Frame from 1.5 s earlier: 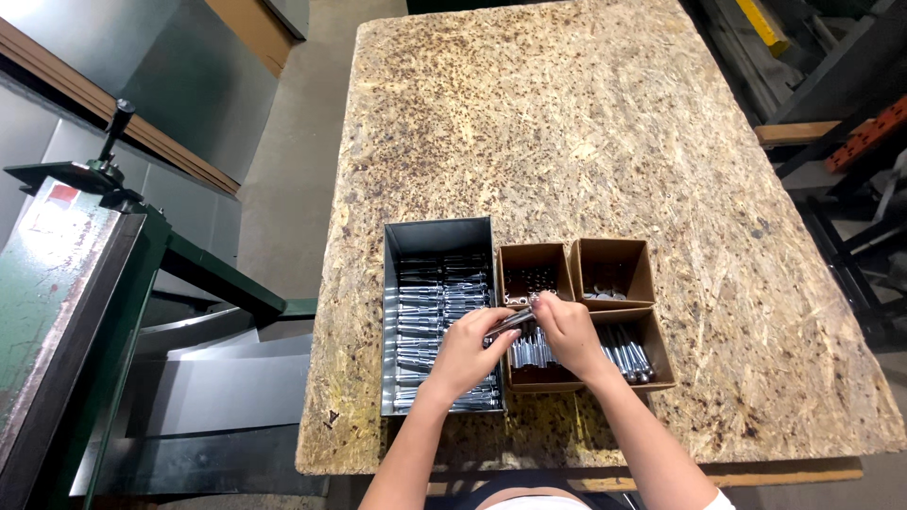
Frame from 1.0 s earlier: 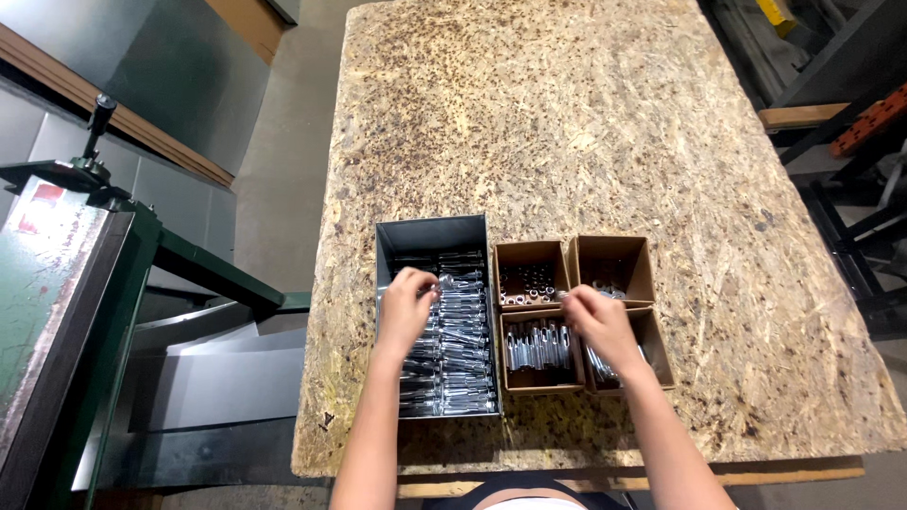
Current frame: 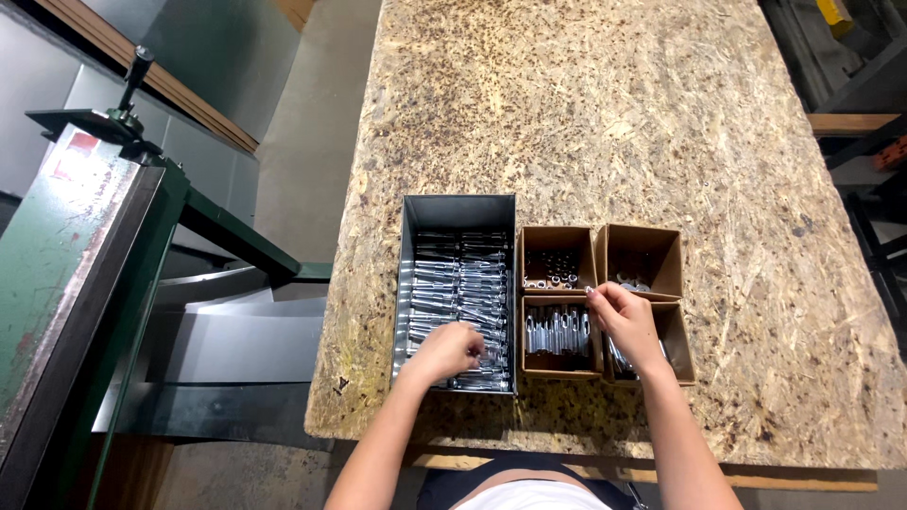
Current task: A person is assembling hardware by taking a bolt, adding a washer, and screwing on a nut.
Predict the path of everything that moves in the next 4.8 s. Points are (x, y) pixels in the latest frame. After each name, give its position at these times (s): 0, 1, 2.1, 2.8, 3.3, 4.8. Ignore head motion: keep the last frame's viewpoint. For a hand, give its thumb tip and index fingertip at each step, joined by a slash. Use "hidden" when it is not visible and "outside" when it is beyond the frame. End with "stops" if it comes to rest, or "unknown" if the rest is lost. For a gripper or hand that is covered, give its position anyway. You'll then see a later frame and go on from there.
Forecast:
silver metal sleeve: hidden (529, 325) (545, 297) (517, 284) (521, 269) (502, 286)
silver bolt: hidden hidden hidden (646, 311) (558, 321) (497, 293)
left hand: (475, 369)/(477, 359) (514, 325)/(517, 327) (539, 313)/(548, 319) (529, 294)/(535, 292) (550, 286)/(546, 272) (496, 310)/(496, 293)
right hand: (590, 296)/(585, 307) (531, 323)/(539, 327) (637, 320)/(646, 322) (643, 325)/(646, 315) (557, 324)/(551, 301) (616, 282)/(615, 273)

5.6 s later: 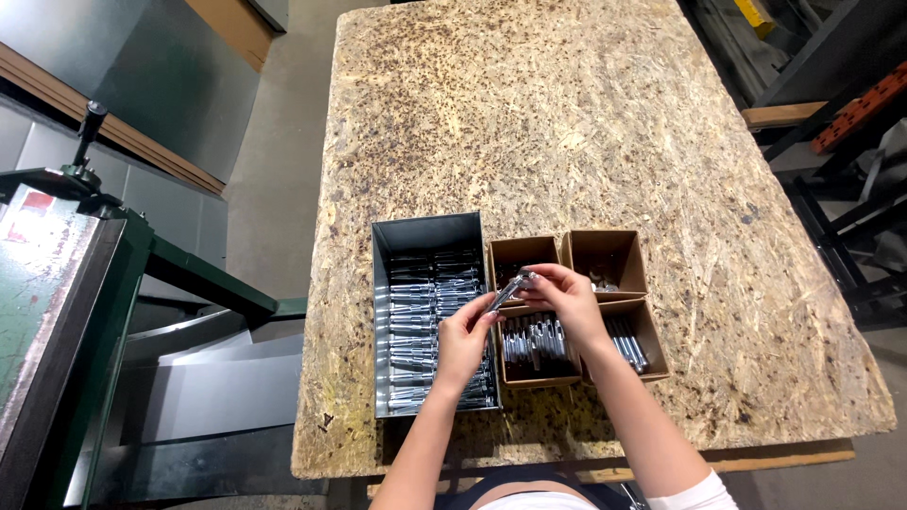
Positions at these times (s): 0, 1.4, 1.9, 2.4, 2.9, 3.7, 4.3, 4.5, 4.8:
silver metal sleeve: (505, 293) (473, 292) (488, 290) (508, 310) (512, 306) (512, 310) (509, 317) (507, 314) (510, 326)
silver bolt: (500, 299) (469, 296) (484, 294) (502, 314) (507, 309) (508, 313) (505, 320) (503, 317) (506, 329)
flat metal washer: (524, 279) (485, 278) (501, 280) (524, 300) (528, 297) (528, 302) (527, 309) (523, 306) hidden
small hex nut: hidden hidden (505, 271) (530, 296) (535, 293) (533, 298) (531, 305) hidden hidden
left hand: (492, 314)/(495, 295) (462, 309)/(467, 293) (472, 309)/(476, 292) (487, 323)/(499, 308) (496, 318)/(507, 302) (492, 322)/(504, 308) (489, 325)/(502, 313) (487, 324)/(501, 311) (499, 337)/(505, 334)
right hand: (533, 278)/(524, 268) (507, 282)/(511, 276) (510, 275)/(501, 262) (530, 302)/(526, 291) (542, 282)/(533, 280) (535, 296)/(530, 298) (532, 296)/(533, 315) (530, 297)/(546, 320) (523, 301)/(534, 322)

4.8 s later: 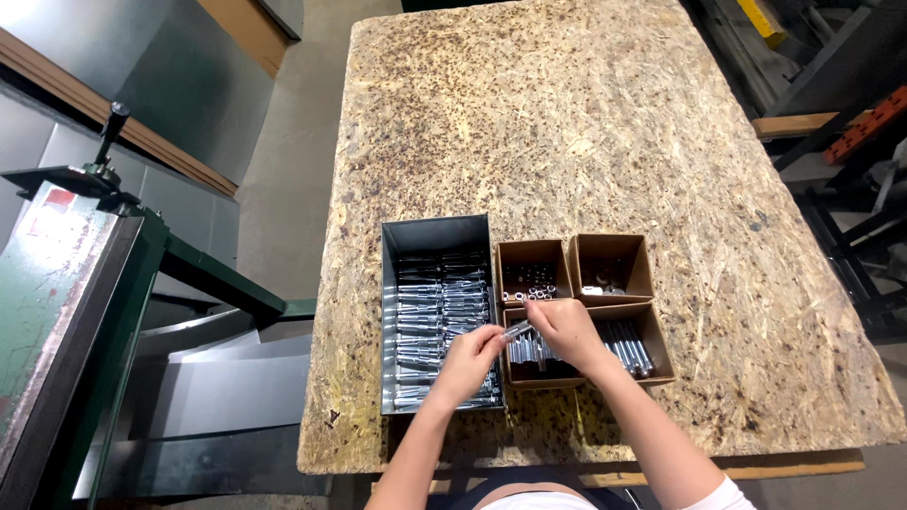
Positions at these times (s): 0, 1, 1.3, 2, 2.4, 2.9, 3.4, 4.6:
silver bolt: hidden hidden hidden hidden hidden (562, 321) (496, 312) (502, 320)
left hand: (505, 340)/(511, 338) (451, 311)/(453, 307) (457, 291)/(457, 283) (458, 284)/(458, 283) (468, 301)/(476, 300) (527, 345)/(534, 334) (492, 329)/(498, 326) (483, 326)/(494, 325)
right hand: (529, 306)/(540, 327) (628, 302)/(618, 307) (619, 304)/(611, 311) (598, 350)/(602, 347) (590, 346)/(603, 353) (554, 323)/(553, 321) (529, 355)/(541, 333) (549, 312)/(546, 297)

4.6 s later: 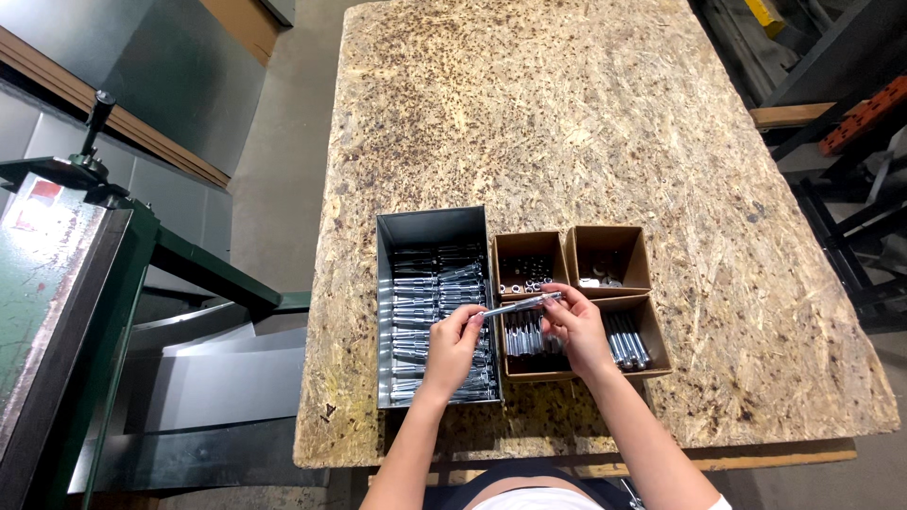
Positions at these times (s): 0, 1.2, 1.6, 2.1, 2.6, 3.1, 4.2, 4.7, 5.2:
silver bolt: (499, 310) (493, 310) (508, 295) (493, 292) (476, 293) (479, 295) (464, 306) (472, 304) (476, 301)
silver metal sleeve: (540, 299) (501, 306) (517, 290) (498, 287) (481, 289) (485, 291) (470, 303) (477, 300) (481, 298)
flat metal washer: hidden (590, 254) (541, 271) (510, 278) (496, 281) (498, 284) (482, 294) (489, 292) (495, 290)
left hand: (480, 317)/(491, 315) (477, 313)/(490, 322) (491, 301)/(505, 309) (480, 298)/(494, 303) (461, 298)/(476, 302) (463, 299)/(477, 306) (447, 310)/(460, 317) (454, 307)/(467, 314) (456, 307)/(469, 315)
right hand: (547, 302)/(543, 288) (590, 254)/(590, 253) (545, 272)/(541, 266) (517, 296)/(503, 265) (521, 269)/(514, 259) (517, 277)/(515, 270) (517, 268)/(516, 268) (529, 280)/(528, 279) (511, 273)/(513, 266)

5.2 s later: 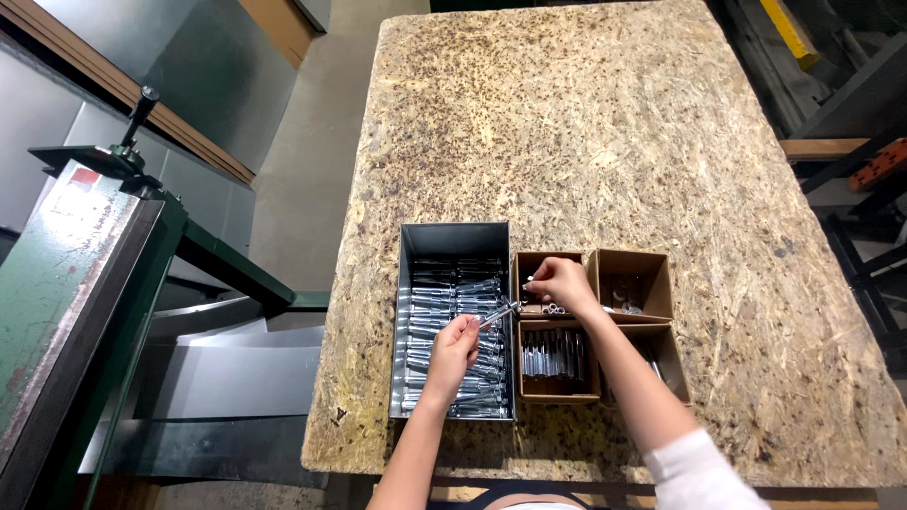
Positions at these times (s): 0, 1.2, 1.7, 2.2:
silver bolt: (495, 316) (534, 325) (543, 317) (540, 319)
silver metal sleeve: (500, 313) (541, 322) (551, 315) (548, 317)
flat metal washer: (514, 306) (560, 317) (569, 310) (567, 313)
small hex nut: (529, 280) (571, 317) stops
left hand: (475, 321)/(487, 330) (516, 322)/(528, 335) (526, 317)/(540, 327) (519, 318)/(534, 326)
right hand: (530, 290)/(532, 282) (571, 325)/(567, 306) (589, 297)/(573, 314) (576, 315)/(571, 300)

